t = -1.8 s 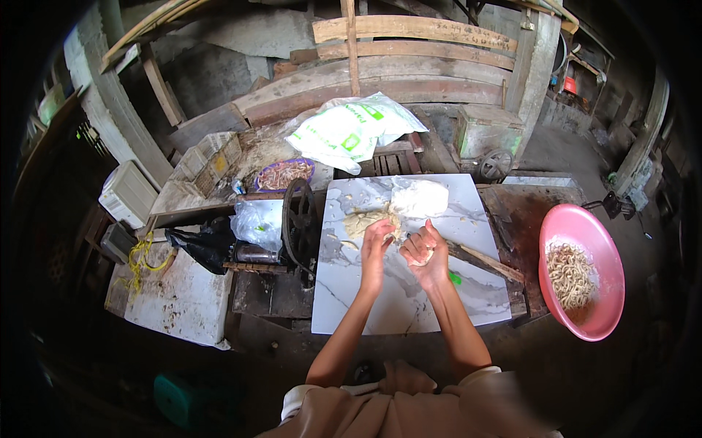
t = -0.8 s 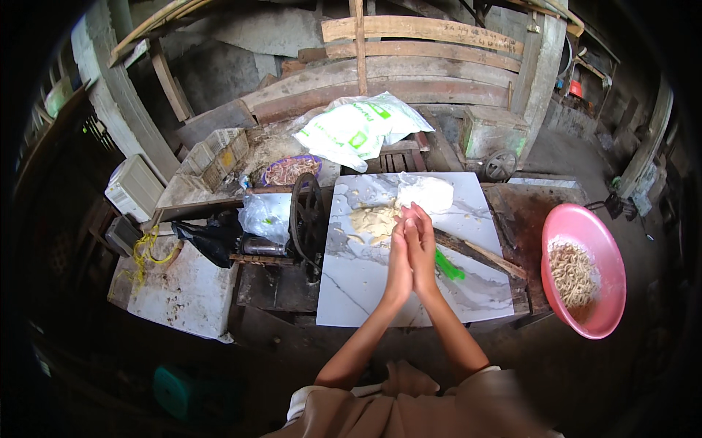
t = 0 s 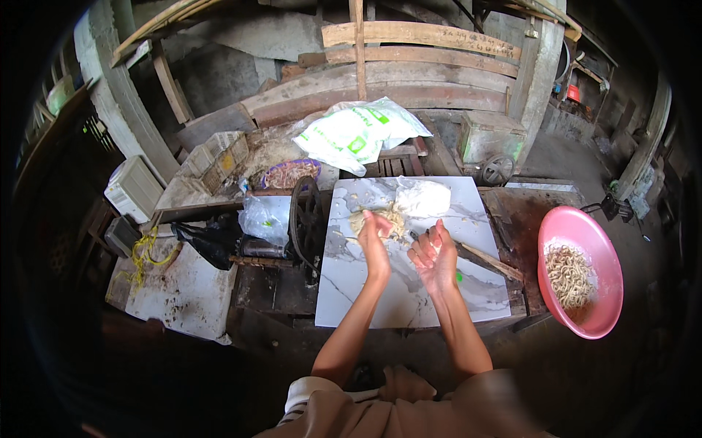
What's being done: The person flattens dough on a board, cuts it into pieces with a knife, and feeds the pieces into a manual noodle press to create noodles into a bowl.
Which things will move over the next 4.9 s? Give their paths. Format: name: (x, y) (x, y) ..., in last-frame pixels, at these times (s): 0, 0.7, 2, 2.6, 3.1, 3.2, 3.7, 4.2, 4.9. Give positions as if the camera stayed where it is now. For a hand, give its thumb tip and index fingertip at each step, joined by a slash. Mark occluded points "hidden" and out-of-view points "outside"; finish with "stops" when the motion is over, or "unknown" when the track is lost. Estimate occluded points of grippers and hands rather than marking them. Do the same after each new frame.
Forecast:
small dough ball: (431, 251) hidden (430, 257) (421, 263) (413, 269) (410, 271) hidden hidden hidden
left hand: (363, 215)/(384, 216) (416, 231)/(405, 208) (409, 238)/(426, 228) (379, 219)/(397, 211) (390, 225)/(405, 217) (395, 238)/(413, 231) (393, 231)/(411, 224) (372, 236)/(397, 224) (394, 256)/(419, 252)
right hand: (441, 220)/(433, 241) (432, 203)/(405, 197) (422, 229)/(412, 212) (401, 256)/(398, 227) (418, 251)/(408, 224) (415, 243)/(403, 214) (407, 249)/(397, 220) (396, 255)/(379, 237) (396, 251)/(388, 237)

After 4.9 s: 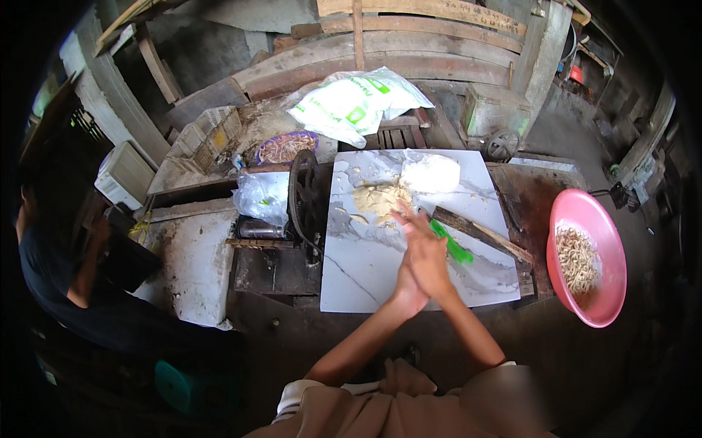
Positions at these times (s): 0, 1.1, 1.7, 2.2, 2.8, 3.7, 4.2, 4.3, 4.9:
wooden rolling stick: (483, 234) (483, 234) (483, 234) (483, 234) (486, 242) (438, 259) (439, 252) (439, 256) (441, 266)
green-handled knife: (449, 241) (449, 241) (444, 232) (476, 221) (492, 209) stops
left hand: (406, 237)/(430, 231) (399, 284)/(401, 255) (420, 265)/(420, 239) (470, 230)/(478, 213) (452, 222)/(454, 208) (370, 258)/(362, 239) (382, 221)/(359, 205) (382, 234)/(358, 218) (379, 246)/(358, 231)
right hand: (410, 233)/(400, 217) (405, 280)/(405, 256) (441, 256)/(446, 237) (477, 237)/(479, 220) (451, 231)/(457, 213) (402, 269)/(397, 245) (403, 232)/(409, 220) (400, 246)/(406, 227) (399, 260)/(407, 236)

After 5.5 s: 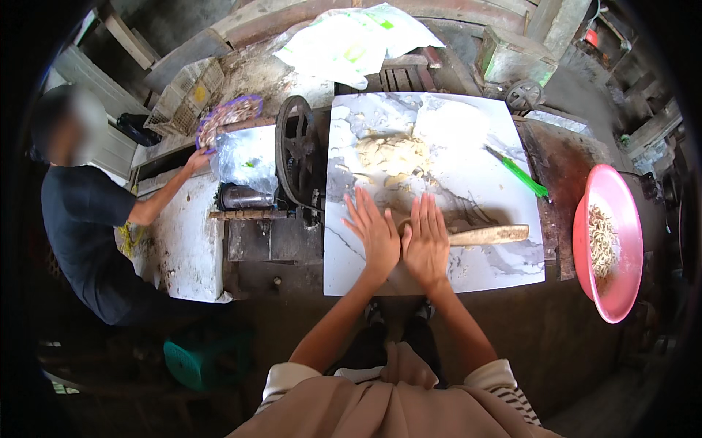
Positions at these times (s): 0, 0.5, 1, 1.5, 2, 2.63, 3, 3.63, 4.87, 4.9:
wooden rolling stick: (460, 237) (457, 224) (459, 224) (456, 218) (461, 243) (459, 246) (461, 224) (456, 218) (458, 228) (459, 231)
left hand: (388, 210)/(363, 190) (387, 188)/(364, 167) (389, 189)/(365, 166) (388, 189)/(366, 166) (391, 211)/(388, 195) (388, 229)/(374, 197) (392, 183)/(368, 157) (384, 196)/(357, 169) (386, 204)/(360, 176) (388, 212)/(363, 184)
right hand: (409, 226)/(420, 197) (411, 199)/(425, 172) (408, 196)/(423, 170) (403, 195)/(416, 170) (424, 218)/(429, 221) (423, 230)/(432, 209) (427, 183)/(441, 162) (418, 192)/(428, 167) (412, 210)/(420, 185) (412, 220)/(421, 193)

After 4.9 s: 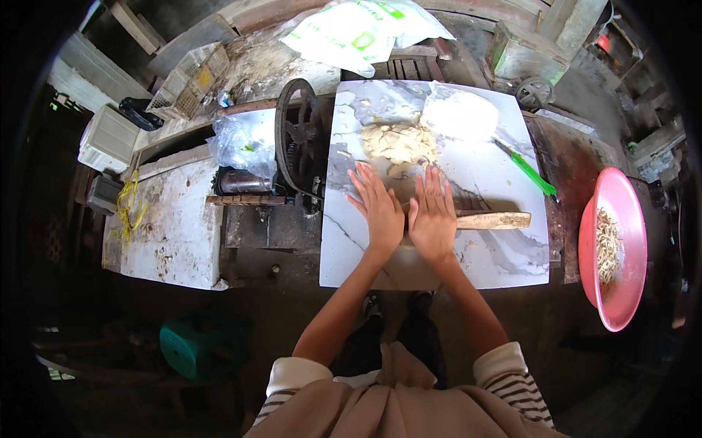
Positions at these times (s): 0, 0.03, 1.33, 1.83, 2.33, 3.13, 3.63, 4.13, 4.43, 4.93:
small dough ball: (407, 231) (407, 230) (410, 218) (407, 216) (409, 233) (409, 213) (409, 234) (409, 216) (404, 219) (402, 228)
left hand: (389, 193)/(363, 163) (390, 201)/(365, 171) (390, 203)/(365, 179) (388, 191)/(366, 169) (384, 165)/(362, 143) (391, 212)/(376, 180) (397, 189)/(383, 165) (394, 235)/(393, 222) (375, 225)/(363, 211) (377, 222)/(364, 205)
right hand: (415, 200)/(425, 175) (415, 210)/(426, 183) (424, 217)/(439, 187) (419, 204)/(436, 175) (417, 173)/(435, 147) (417, 219)/(428, 191) (415, 196)/(430, 171) (421, 212)/(425, 211) (412, 218)/(418, 212) (409, 217)/(413, 189)

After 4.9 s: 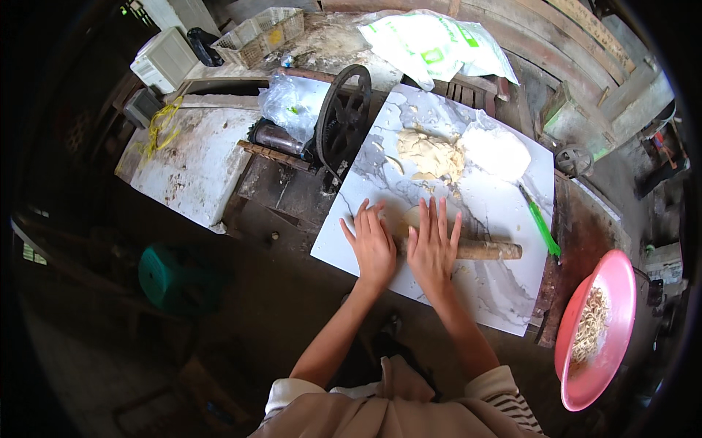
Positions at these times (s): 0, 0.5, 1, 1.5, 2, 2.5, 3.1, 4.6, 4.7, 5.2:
small dough ball: (404, 232) (407, 239) (412, 241) (414, 230) (416, 220) (420, 224) (410, 241) (417, 237) (421, 219) (411, 224)
wooden rolling stick: (455, 250) (454, 244) (461, 234) (459, 250) (455, 257) (451, 273) (466, 249) (467, 240) (465, 251) (456, 245)
left hand: (383, 218)/(377, 199) (394, 184)/(384, 161) (410, 165)/(404, 140) (411, 202)/(404, 166) (408, 215)/(404, 182) (411, 216)/(409, 185) (432, 173)/(418, 140) (421, 201)/(423, 185) (414, 218)/(417, 203) (379, 247)/(380, 232)
right hand: (414, 225)/(427, 200) (418, 193)/(444, 168) (430, 178)/(460, 158) (420, 207)/(445, 186) (416, 220)/(441, 201) (427, 241)/(435, 235) (455, 204)/(478, 188) (430, 215)/(451, 195) (421, 235)/(441, 214) (410, 240)/(420, 226)

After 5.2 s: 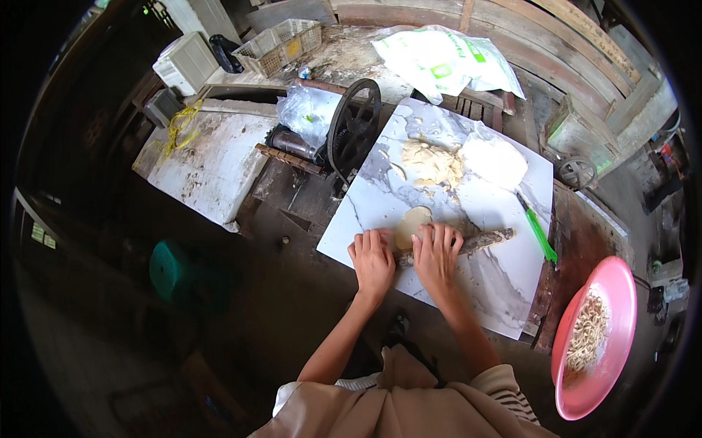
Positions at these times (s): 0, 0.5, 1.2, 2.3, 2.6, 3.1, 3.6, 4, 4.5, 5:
small dough ball: (412, 227) (405, 224) (407, 242) (410, 223) (412, 241) (415, 234) (417, 227) (419, 222) (420, 224) (413, 239)
wooden rolling stick: (454, 247) (453, 246) (452, 231) (452, 254) (458, 226) (455, 243) (456, 245) (445, 265) (448, 268) (458, 254)
left hand: (382, 246)/(384, 233) (395, 224)/(387, 202) (399, 198)/(389, 174) (403, 230)/(392, 201) (424, 176)/(412, 148) (417, 208)/(410, 178) (416, 215)/(414, 186) (395, 250)/(402, 224) (408, 215)/(414, 201) (419, 194)/(416, 168)
right hand: (411, 241)/(421, 229) (407, 224)/(417, 205) (412, 199)/(426, 173) (410, 229)/(433, 206) (439, 175)/(467, 160) (427, 209)/(452, 191) (427, 212)/(451, 195) (410, 257)/(425, 233) (428, 236)/(443, 226) (447, 214)/(467, 201)

